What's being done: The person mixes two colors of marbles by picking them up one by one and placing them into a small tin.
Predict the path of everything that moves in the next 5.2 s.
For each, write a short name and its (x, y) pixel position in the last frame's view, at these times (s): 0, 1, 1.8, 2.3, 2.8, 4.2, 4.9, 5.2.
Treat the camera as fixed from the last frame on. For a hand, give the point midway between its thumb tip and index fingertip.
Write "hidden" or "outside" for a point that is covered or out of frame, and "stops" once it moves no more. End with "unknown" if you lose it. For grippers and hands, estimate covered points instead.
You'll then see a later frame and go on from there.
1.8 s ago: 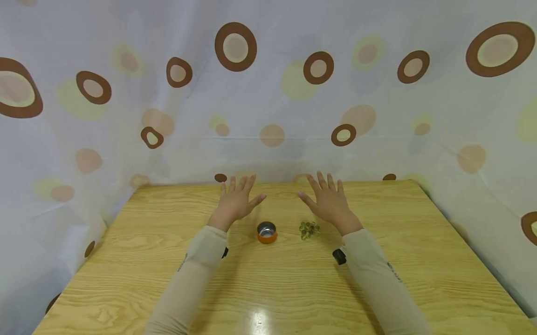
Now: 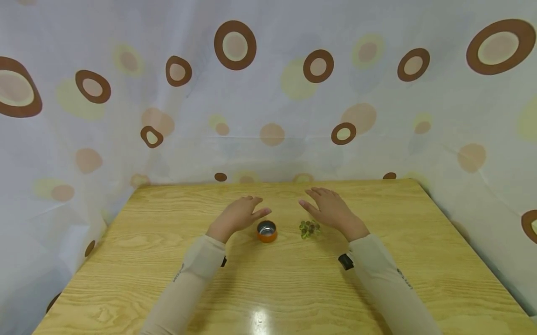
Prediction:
green glass marble: hidden hidden hidden hidden hidden (315, 226) (312, 223) (301, 218)
left hand: (273, 204) (274, 224) stops
right hand: (308, 196) (309, 203) (313, 208) (315, 210) (323, 220) (324, 227) (320, 223) (305, 218)

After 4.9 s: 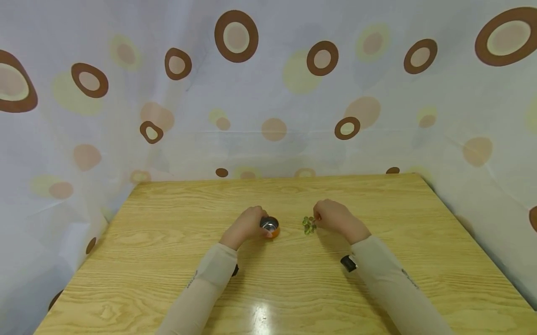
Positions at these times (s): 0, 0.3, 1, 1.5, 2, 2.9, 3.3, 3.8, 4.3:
green glass marble: (315, 220) (304, 215) (276, 217) (272, 220) (273, 228) hidden hidden hidden hidden
right hand: (324, 220) (308, 215) (282, 217) (277, 219) (282, 217) (314, 212) (324, 215) (325, 218) (326, 219)

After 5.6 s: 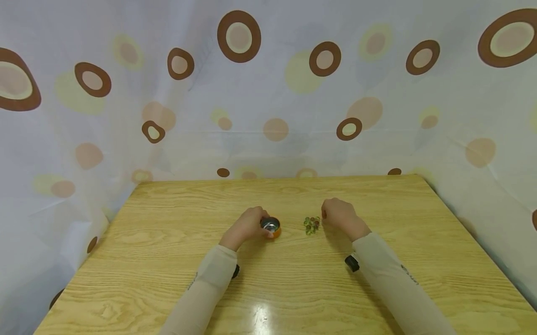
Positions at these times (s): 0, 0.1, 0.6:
amber glass marble: (323, 220) (322, 218) (303, 201)
right hand: (329, 218) (327, 216) (308, 202)

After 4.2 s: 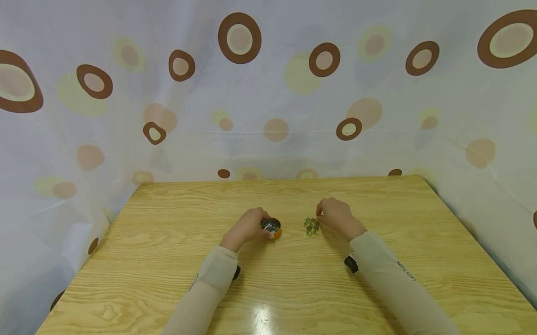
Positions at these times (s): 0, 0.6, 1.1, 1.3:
green glass marble: (318, 218) (318, 219) (314, 213) (306, 210)
right hand: (321, 216) (322, 216) (317, 211) (310, 210)

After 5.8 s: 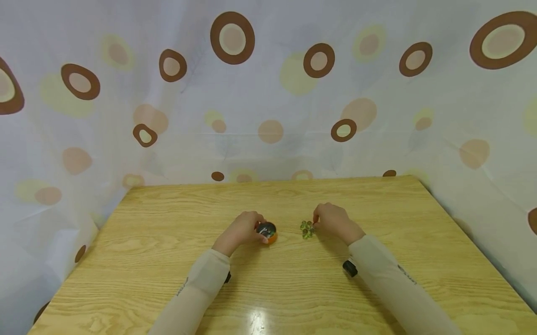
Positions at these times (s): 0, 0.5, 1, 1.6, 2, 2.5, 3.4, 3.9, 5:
amber glass marble: (314, 224) (316, 222) (306, 217) (287, 218) (277, 223) (270, 225) hidden hidden hidden
right hand: (318, 224) (320, 221) (311, 217) (294, 218) (283, 222) (275, 225) (288, 221) (298, 220) (312, 218)

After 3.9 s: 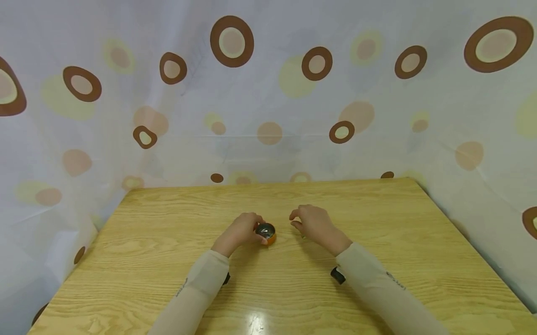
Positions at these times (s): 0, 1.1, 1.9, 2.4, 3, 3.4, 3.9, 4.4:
green glass marble: hidden (309, 223) (307, 223) (307, 224) (304, 220) (291, 220) (275, 225) (267, 227)
right hand: (296, 221) (311, 219) (312, 220) (312, 222) (308, 219) (296, 220) (281, 226) (273, 228)

